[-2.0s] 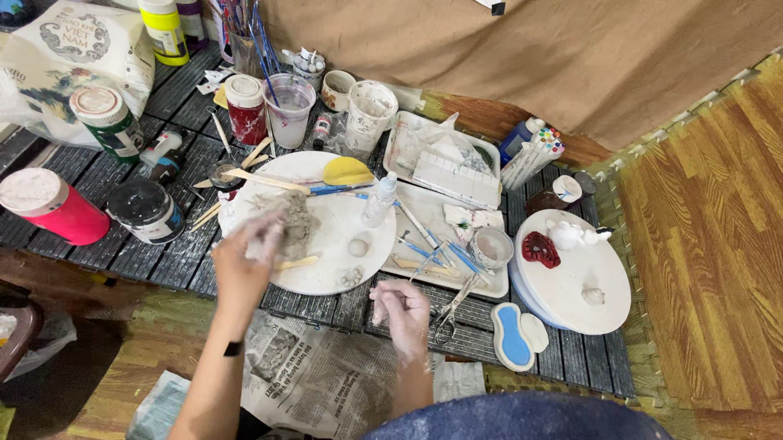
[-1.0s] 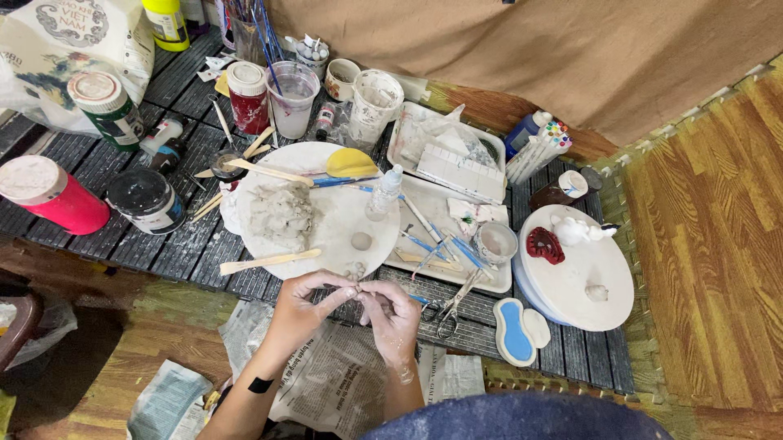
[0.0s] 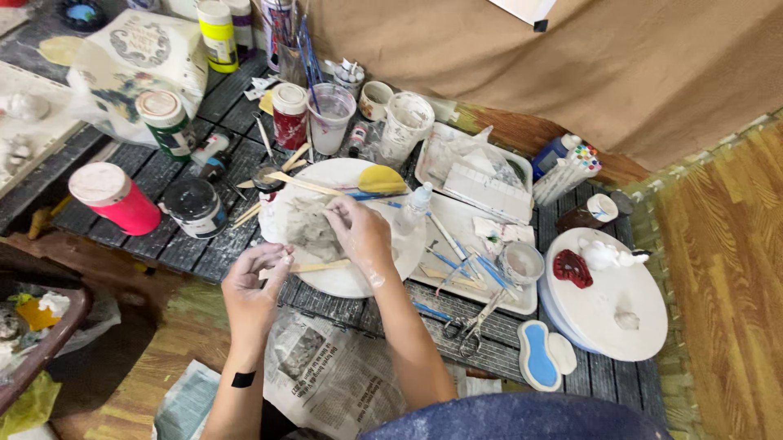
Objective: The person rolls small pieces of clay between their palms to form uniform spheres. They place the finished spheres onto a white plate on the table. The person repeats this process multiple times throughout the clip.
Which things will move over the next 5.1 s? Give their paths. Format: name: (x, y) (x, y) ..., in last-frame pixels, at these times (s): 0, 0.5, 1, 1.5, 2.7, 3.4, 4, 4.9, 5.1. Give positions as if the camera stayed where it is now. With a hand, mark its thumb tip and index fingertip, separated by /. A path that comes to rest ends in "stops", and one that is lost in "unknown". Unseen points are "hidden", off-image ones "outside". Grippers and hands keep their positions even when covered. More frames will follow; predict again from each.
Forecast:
small gray clay piece: (289, 252) (354, 274) (369, 293) hidden hidden hidden (417, 330) (360, 289) (360, 289)
left hand: (288, 261)/(280, 249) (347, 280)/(348, 265) (370, 301)/(367, 279) (314, 260)/(363, 257) (314, 285)/(365, 267) (330, 271)/(373, 261) (332, 278)/(366, 276) (345, 297)/(345, 287) (353, 301)/(348, 284)
right hand: (322, 211)/(330, 205) (367, 268)/(358, 254) (376, 296)/(367, 290) (349, 307)/(344, 297) (346, 293)/(349, 243) (345, 320)/(348, 304) (400, 318)/(401, 319) (400, 294)/(400, 288) (402, 287)/(399, 274)

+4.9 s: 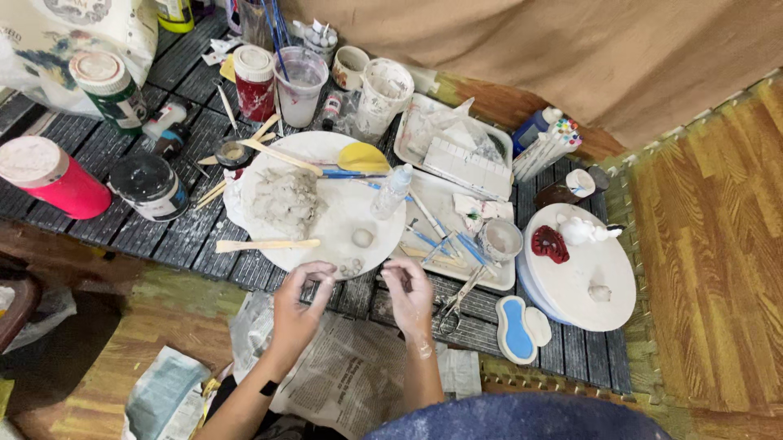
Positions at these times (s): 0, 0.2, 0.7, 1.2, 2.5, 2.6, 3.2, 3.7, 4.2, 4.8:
cluster of tiny clay balls: (352, 266) (352, 266) (352, 266) (339, 269) (344, 268) (342, 268) (343, 269) (351, 267) (373, 266) (375, 262)
left hand: (330, 279)/(330, 268) (339, 282)/(332, 265) (343, 286)/(333, 265) (341, 285)/(324, 259) (344, 288)/(331, 257) (343, 287)/(325, 251) (339, 286)/(329, 260) (345, 290)/(336, 260) (361, 281)/(360, 262) (365, 279)/(358, 248)
right hand: (387, 272)/(387, 266) (389, 265)/(385, 251) (363, 262)/(366, 248) (344, 261)/(337, 245) (350, 281)/(359, 254) (349, 281)/(359, 254) (350, 280)/(356, 261) (360, 277)/(365, 258) (379, 274)/(382, 253) (377, 277)/(390, 249)

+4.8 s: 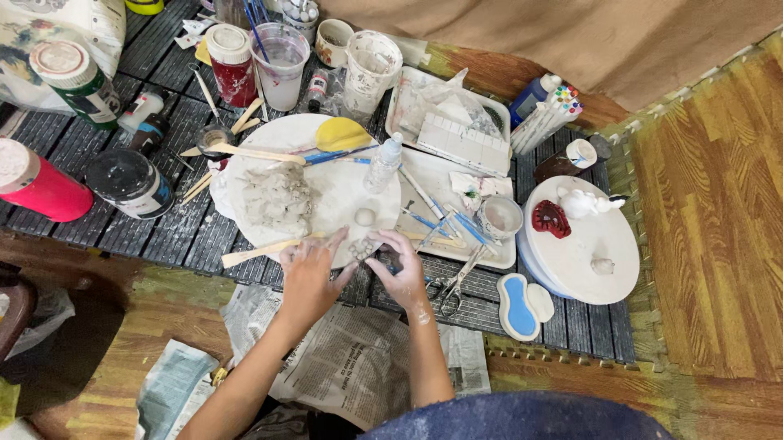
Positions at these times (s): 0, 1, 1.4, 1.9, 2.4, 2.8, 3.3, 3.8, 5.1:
cluster of tiny clay balls: (362, 248) (360, 250) (361, 250) (356, 251) (348, 255) stops
left hand: (354, 265)/(345, 233) (356, 266)/(345, 246) (355, 267)/(347, 232) (354, 270)/(345, 255) (349, 274)/(346, 251) (350, 272)/(345, 255) (336, 279)/(342, 256) (335, 278)/(342, 250) (338, 276)/(343, 244)
right hand: (367, 262)/(379, 232) (372, 253)/(368, 241) (365, 263)/(367, 242) (372, 261)/(365, 239) (360, 261)/(358, 245) stops

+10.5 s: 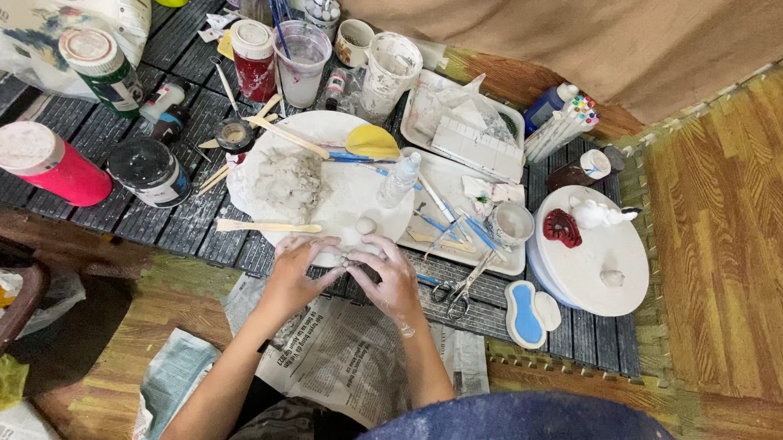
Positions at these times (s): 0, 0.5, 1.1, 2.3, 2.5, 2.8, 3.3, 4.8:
left hand: (342, 273)/(337, 248) (342, 274)/(336, 244) (340, 275)/(337, 245) (342, 279)/(334, 250) (341, 279)/(338, 249) (341, 281)/(337, 248) (325, 270)/(337, 250) (339, 270)/(335, 235)
right hand: (348, 269)/(352, 254) (347, 271)/(352, 254) (338, 272)/(347, 257) (356, 271)/(357, 253) (357, 269)/(356, 251) (358, 268)/(358, 250) (356, 264)/(355, 248) (372, 255)/(374, 234)

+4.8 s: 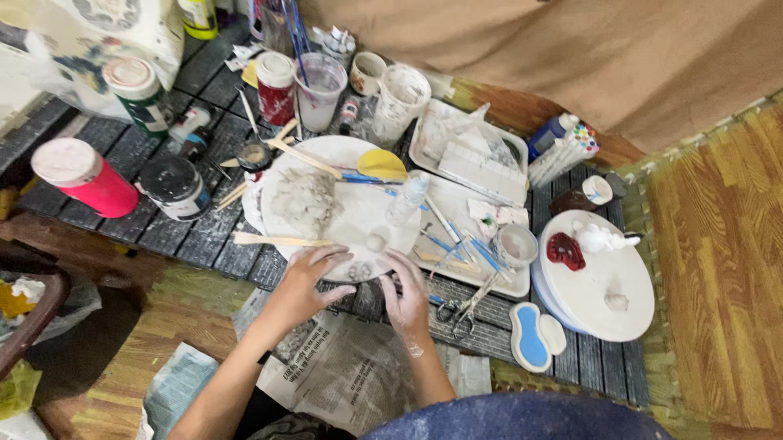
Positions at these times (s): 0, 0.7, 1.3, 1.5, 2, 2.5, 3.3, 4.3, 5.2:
small gray clay piece: hidden hidden (339, 202) (356, 210) (372, 240) (384, 250) (374, 301) hidden hidden
left hand: (350, 289)/(348, 255) (324, 216)/(305, 179) (316, 202)/(314, 193) (313, 200)/(308, 196) (315, 203)/(314, 196) (335, 241)/(335, 231) (375, 304)/(357, 288) (307, 250)/(352, 237) (318, 267)/(383, 261)
right hand: (382, 276)/(384, 256) (323, 194)/(315, 184) (340, 206)/(347, 200) (359, 214)/(356, 206) (371, 240)/(372, 234) (385, 253)/(386, 245) (380, 301)/(380, 295) (345, 298)/(330, 275) (362, 306)/(375, 254)

